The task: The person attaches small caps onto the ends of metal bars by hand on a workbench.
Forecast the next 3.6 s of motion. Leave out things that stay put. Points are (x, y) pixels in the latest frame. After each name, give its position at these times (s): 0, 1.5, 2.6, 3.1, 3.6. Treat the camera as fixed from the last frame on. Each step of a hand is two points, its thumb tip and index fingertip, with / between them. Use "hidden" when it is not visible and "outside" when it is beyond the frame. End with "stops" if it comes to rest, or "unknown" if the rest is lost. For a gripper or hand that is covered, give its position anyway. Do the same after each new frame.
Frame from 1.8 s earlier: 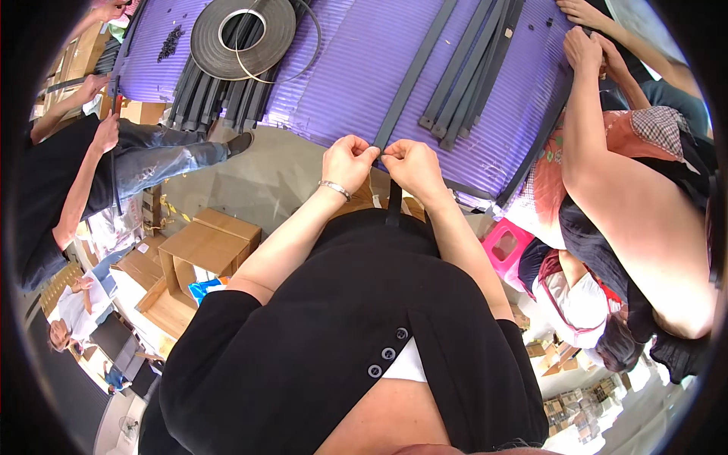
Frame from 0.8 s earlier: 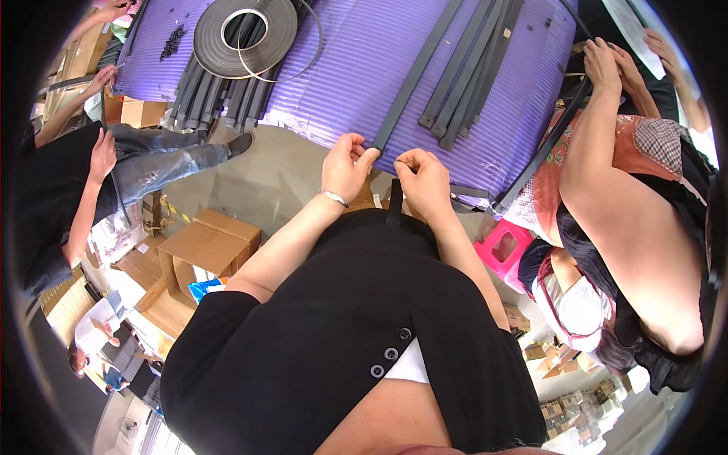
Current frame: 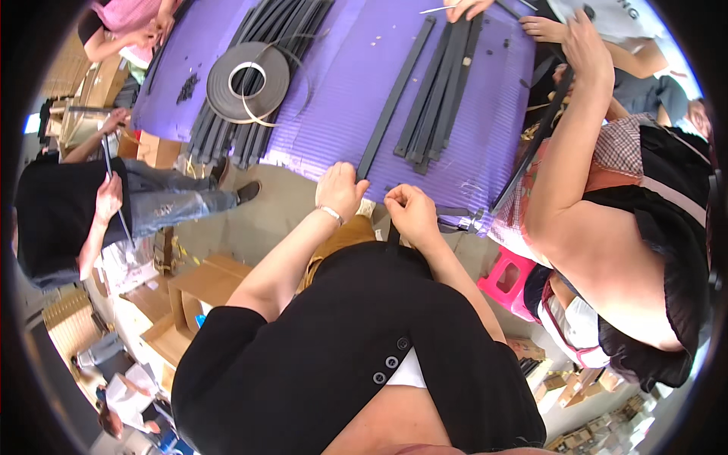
long dark metal bar: (394, 99) (393, 101) (398, 88) (421, 103) (421, 103)
left hand: (363, 182)/(351, 176) (364, 178)/(347, 174) (370, 176)/(353, 170) (440, 246)/(435, 255) outside
right hand: (390, 199)/(392, 198) (394, 220)/(396, 218) (402, 221)/(405, 218) (418, 218)/(419, 215) (426, 232)/(428, 227)

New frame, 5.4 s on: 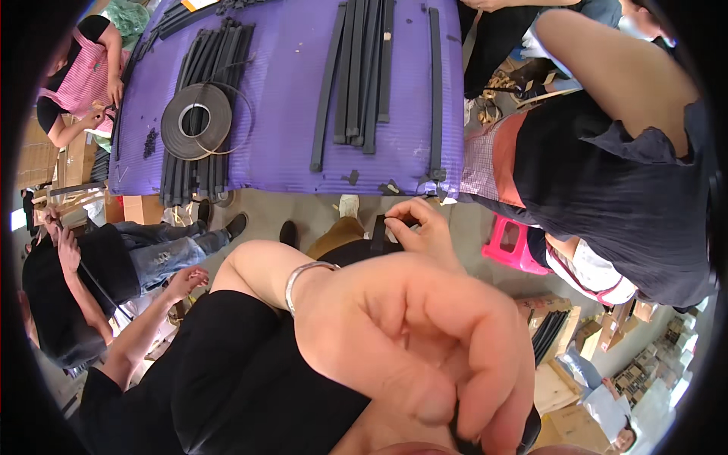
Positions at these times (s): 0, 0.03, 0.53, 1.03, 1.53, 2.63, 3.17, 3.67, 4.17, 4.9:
black foam tape strip: hidden hidden hidden (417, 202) (426, 199) (449, 198) (471, 208) (476, 220) (490, 238) (441, 222)
left hand: (440, 414)/(475, 415) (442, 398)/(472, 400) (467, 244)/(480, 224) (427, 153)/(413, 149) (424, 142)/(420, 143) (418, 153)/(403, 146) (408, 146)/(402, 146) (451, 209)/(453, 198) (459, 243)/(466, 230) (319, 169)/(317, 171)
right hand: (391, 220)/(392, 215) (390, 219)/(391, 215) (379, 220)/(381, 214) (401, 226)/(403, 221) (413, 232)/(414, 227) (483, 207)/(486, 201) (521, 228)/(523, 221) (510, 236)/(513, 230) (545, 270)/(546, 256) (496, 247)/(497, 236)

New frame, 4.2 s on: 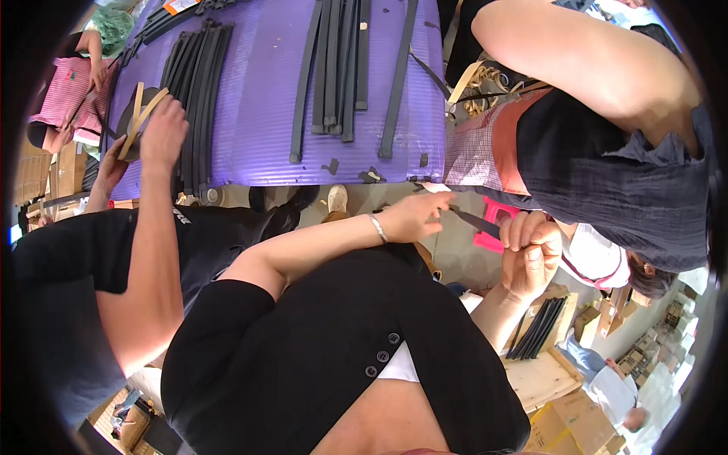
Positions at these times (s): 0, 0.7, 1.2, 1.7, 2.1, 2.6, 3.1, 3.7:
black foam tape strip: (472, 221) (419, 205) (416, 201) (416, 201) (424, 194) (426, 189) (426, 199) (426, 199)
left hand: (441, 225)/(448, 212) (295, 157)/(292, 159) (294, 160)/(289, 164) (294, 166)/(294, 159) (295, 163)/(294, 160) (297, 162)/(288, 152) (308, 132)/(294, 129) (297, 124)/(285, 120)
right hand: (532, 252)/(532, 237) (479, 230)/(480, 218) (477, 218)/(478, 207) (463, 219)/(466, 209) (467, 213)/(469, 203) (466, 201)/(469, 194) (472, 210)/(475, 202) (469, 208)/(472, 201)

